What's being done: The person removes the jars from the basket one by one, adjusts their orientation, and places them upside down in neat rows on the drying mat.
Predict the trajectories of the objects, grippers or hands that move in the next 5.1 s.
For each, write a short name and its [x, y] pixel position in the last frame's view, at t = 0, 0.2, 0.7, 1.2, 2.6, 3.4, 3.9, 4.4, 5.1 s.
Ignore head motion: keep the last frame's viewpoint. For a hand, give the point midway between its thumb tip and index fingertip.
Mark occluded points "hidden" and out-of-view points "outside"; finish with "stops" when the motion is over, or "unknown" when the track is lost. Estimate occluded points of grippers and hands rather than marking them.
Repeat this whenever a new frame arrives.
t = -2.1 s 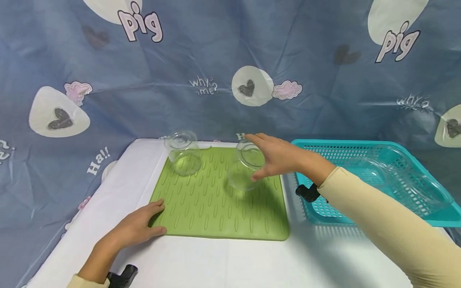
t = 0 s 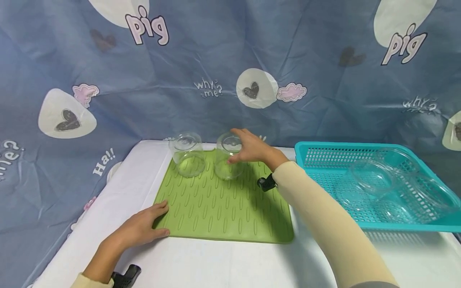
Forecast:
right hand: [223, 145] [222, 145] [220, 145] [220, 144] [215, 148] [267, 148] [315, 163] [345, 164] [360, 173]

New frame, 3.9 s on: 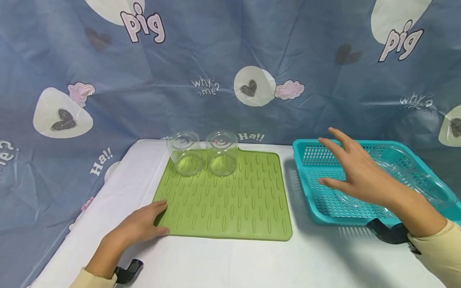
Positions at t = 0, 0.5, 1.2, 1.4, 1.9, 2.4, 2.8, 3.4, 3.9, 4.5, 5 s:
clear plastic jar: [361, 182] [361, 182] [360, 180] [359, 179] [345, 178] [351, 172] [366, 160] [364, 148] [343, 150] [275, 169] [239, 193]
right hand: [313, 161] [342, 161] [357, 170] [360, 173] [345, 173] [348, 163] [369, 152] [366, 138] [340, 147] [269, 170] [228, 196]

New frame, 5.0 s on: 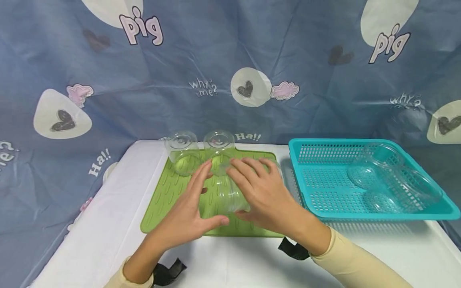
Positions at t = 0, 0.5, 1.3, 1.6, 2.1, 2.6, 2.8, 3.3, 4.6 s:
clear plastic jar: [236, 190] [241, 194] [238, 208] [231, 212] [260, 189] [279, 155] [281, 154] [272, 152] [261, 158]
left hand: [216, 189] [225, 189] [211, 197] [202, 199] [171, 207] [167, 214] stops
right hand: [226, 194] [220, 198] [250, 211] [247, 219] [268, 192] [280, 152] [279, 148] [269, 144] [256, 149]

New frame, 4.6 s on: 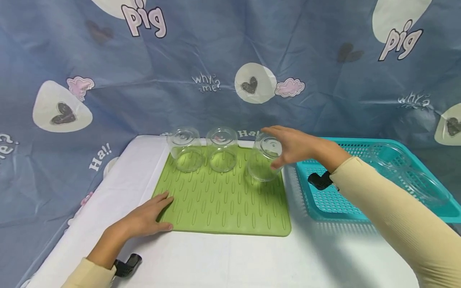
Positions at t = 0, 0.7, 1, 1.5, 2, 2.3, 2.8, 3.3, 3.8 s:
right hand: [260, 147] [256, 143] [253, 144] [253, 143] [253, 142] [250, 141] [250, 141] [250, 140] [276, 140]

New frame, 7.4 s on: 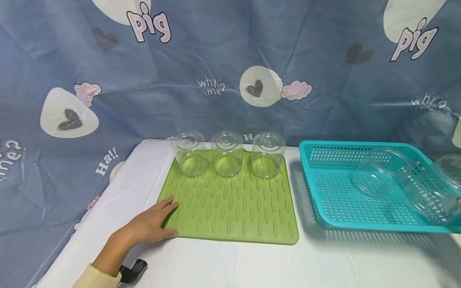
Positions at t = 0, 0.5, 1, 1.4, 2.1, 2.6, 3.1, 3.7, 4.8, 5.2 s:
clear plastic jar: hidden hidden [418, 153] [379, 148] [324, 145] [272, 162] [246, 181] [244, 189] [238, 214] [237, 216]

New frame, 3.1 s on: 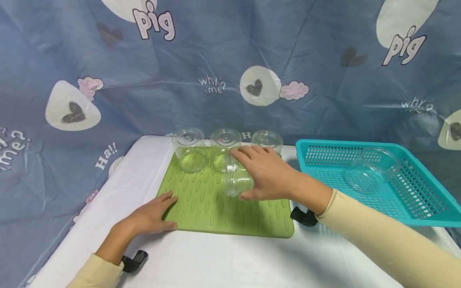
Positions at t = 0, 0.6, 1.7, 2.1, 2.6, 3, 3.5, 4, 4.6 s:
clear plastic jar: [246, 174] [244, 182] [238, 206] [237, 208] [236, 212] [233, 212] [230, 210] [221, 202] [230, 199]
right hand: [229, 174] [222, 184] [218, 204] [227, 209] [236, 215] [240, 215] [241, 211] [235, 202] [238, 196]

